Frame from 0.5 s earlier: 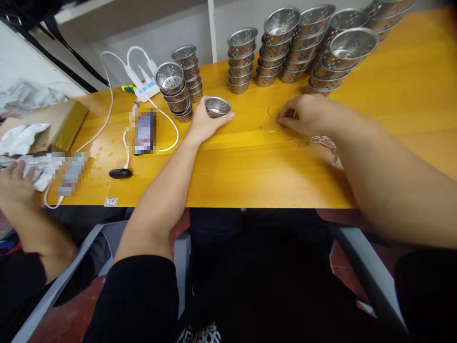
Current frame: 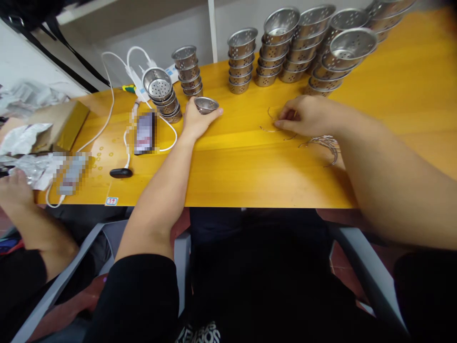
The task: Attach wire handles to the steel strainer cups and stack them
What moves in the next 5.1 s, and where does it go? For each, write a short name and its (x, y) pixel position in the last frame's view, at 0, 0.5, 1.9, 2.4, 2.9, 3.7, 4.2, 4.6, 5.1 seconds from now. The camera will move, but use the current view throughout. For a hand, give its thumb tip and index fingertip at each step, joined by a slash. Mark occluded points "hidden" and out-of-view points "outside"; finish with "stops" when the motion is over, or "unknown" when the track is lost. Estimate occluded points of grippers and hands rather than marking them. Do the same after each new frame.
perforated steel strainer cup: (206, 106) (211, 104) (226, 103) (234, 111) (244, 120) (237, 113) (241, 114) (245, 117) (248, 119)
curved wire handle: hidden hidden (286, 104) (263, 98) (255, 104) (268, 110) (265, 100) (257, 105) (255, 108)
left hand: (219, 112)/(205, 103) (228, 108)/(211, 101) (246, 116)/(227, 92) (248, 130)/(238, 102) (259, 142)/(249, 114) (252, 128)/(241, 101) (249, 132)/(243, 103) (255, 136)/(246, 106) (261, 134)/(249, 107)
right hand: (268, 127)/(280, 125) (275, 126)/(282, 125) (292, 106)/(280, 107) (261, 96)/(268, 95) (250, 113)/(249, 107) (252, 110)/(259, 106) (255, 105)/(262, 105) (246, 111)/(253, 113) (244, 109)/(249, 109)

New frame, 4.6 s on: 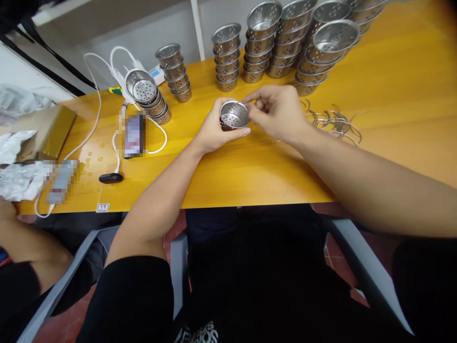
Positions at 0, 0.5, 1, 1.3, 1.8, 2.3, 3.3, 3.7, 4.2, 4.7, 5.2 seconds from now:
perforated steel strainer cup: (234, 115) (237, 117) (234, 118) (233, 117) (232, 118) (230, 116) (228, 113) (223, 115) (218, 111) stops
curved wire handle: (243, 104) (242, 107) (242, 110) (239, 111) (238, 112) (238, 109) hidden hidden hidden hidden hidden
left hand: (244, 134)/(235, 104) (250, 132)/(237, 105) (244, 134)/(238, 108) (241, 133)/(237, 108) (240, 133)/(237, 108) (243, 132)/(234, 104) (239, 130)/(232, 101) (234, 131)/(222, 105) (224, 124)/(213, 98) (225, 122)/(212, 98) (227, 122)/(213, 99)
right hand: (233, 110)/(241, 112) (231, 109)/(237, 108) (239, 125)/(248, 117) (232, 129)/(246, 119) (231, 130)/(244, 120) (234, 123)/(240, 110) (237, 130)/(232, 119) (302, 64)/(295, 43) (315, 64)/(325, 47) (310, 66)/(328, 54) (312, 70)/(326, 50)

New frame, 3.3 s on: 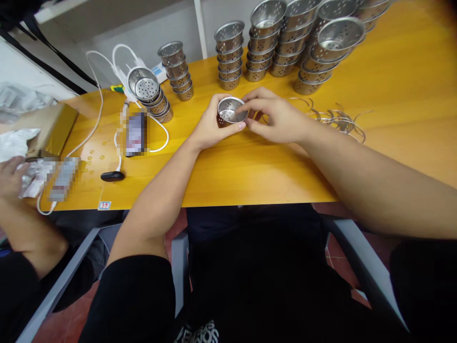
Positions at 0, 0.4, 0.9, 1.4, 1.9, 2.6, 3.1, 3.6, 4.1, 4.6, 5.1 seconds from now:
perforated steel strainer cup: (231, 111) (226, 114) (220, 110) (219, 108) (219, 108) (219, 108) (219, 109) (222, 112) stops
perforated steel strainer cup: (341, 36) (341, 36) (337, 34) (331, 36) (332, 34) (335, 25) (332, 29) (259, 70) (236, 96) (238, 98) (240, 94)
left hand: (241, 129)/(234, 99) (236, 130)/(224, 103) (226, 123)/(215, 96) (227, 121)/(213, 97) (229, 121)/(215, 98) (227, 122)/(216, 99) (227, 123)/(217, 100) (237, 118)/(224, 77) (237, 118)/(231, 76) (240, 119)/(233, 79) (237, 120)/(226, 79)
right hand: (239, 129)/(234, 118) (305, 62)/(299, 40) (318, 63)/(328, 46) (313, 65)/(332, 53) (315, 68)/(330, 48) (321, 64)/(339, 40) (320, 67)/(337, 41) (252, 102)/(255, 93) (234, 131)/(230, 97) (234, 130)/(230, 119) (236, 121)/(231, 106)

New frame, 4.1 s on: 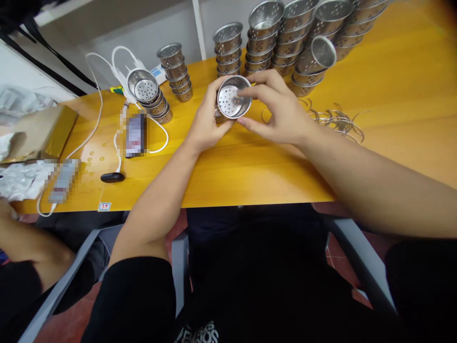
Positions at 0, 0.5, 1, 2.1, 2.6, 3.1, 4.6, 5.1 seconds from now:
perforated steel strainer cup: (234, 97) (236, 99) (238, 95) (215, 95) (217, 102) (215, 102) (211, 96) (211, 97)
left hand: (237, 119)/(230, 77) (239, 120)/(231, 80) (237, 121)/(225, 80) (224, 110)/(209, 80) (223, 117)/(211, 93) (222, 117)/(210, 92) (219, 109)/(205, 88) (219, 110)/(205, 88)
right hand: (233, 131)/(229, 98) (233, 131)/(229, 120) (235, 122)/(230, 107) (239, 111)/(233, 87) (239, 112)/(233, 97) (239, 111)/(240, 100) (278, 136)/(280, 133) (286, 115)/(284, 109)

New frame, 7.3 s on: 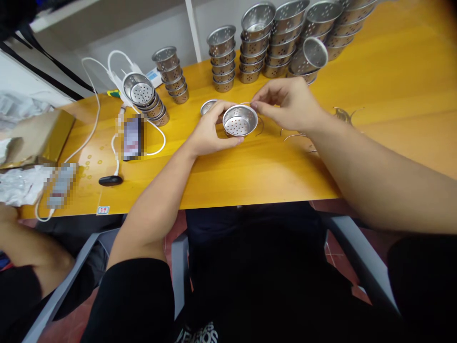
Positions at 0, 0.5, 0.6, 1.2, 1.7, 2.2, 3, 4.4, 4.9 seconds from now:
perforated steel strainer cup: (240, 121) (241, 124) (235, 120) (228, 111) (231, 115) (236, 117) (233, 117) (230, 113) (212, 98)
curved wire handle: (248, 104) (249, 105) (257, 100) (260, 96) (243, 102) (242, 105) (240, 111) hidden hidden
left hand: (247, 144)/(238, 114) (246, 147)/(239, 113) (244, 144)/(236, 109) (236, 123)/(227, 92) (240, 134)/(229, 100) (246, 139)/(235, 101) (243, 132)/(235, 105) (240, 127)/(228, 96) (225, 112)/(209, 86)
right hand: (239, 108)/(248, 108) (245, 109)/(243, 111) (245, 104)/(247, 103) (251, 95)/(249, 95) (235, 107)/(242, 107) (231, 110)/(241, 108) (233, 126)/(247, 119) (233, 135)/(227, 121) (247, 111)/(235, 99)

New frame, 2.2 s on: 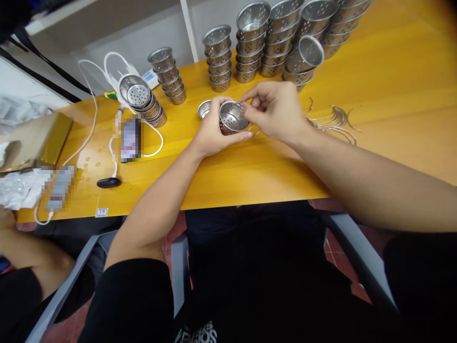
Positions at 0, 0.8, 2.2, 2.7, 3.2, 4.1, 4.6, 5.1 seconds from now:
perforated steel strainer cup: (204, 110) (204, 110) (204, 110) (204, 110) (204, 110) (183, 111) (181, 111) (177, 113)
perforated steel strainer cup: (233, 117) (230, 118) (227, 114) (209, 99) (207, 102) (182, 100) (179, 102) (175, 103)
left hand: (244, 140)/(233, 101) (241, 132)/(233, 106) (237, 127)/(226, 96) (222, 113)/(206, 86) (220, 112)/(204, 92) (194, 108)/(173, 85) (209, 102)/(187, 76) (220, 102)/(196, 65)
right hand: (228, 111)/(238, 108) (230, 127)/(244, 119) (230, 136)/(224, 122) (243, 111)/(232, 100) (245, 111)/(234, 102) (238, 118)/(233, 109) (236, 121)/(235, 112) (251, 91)/(256, 72)

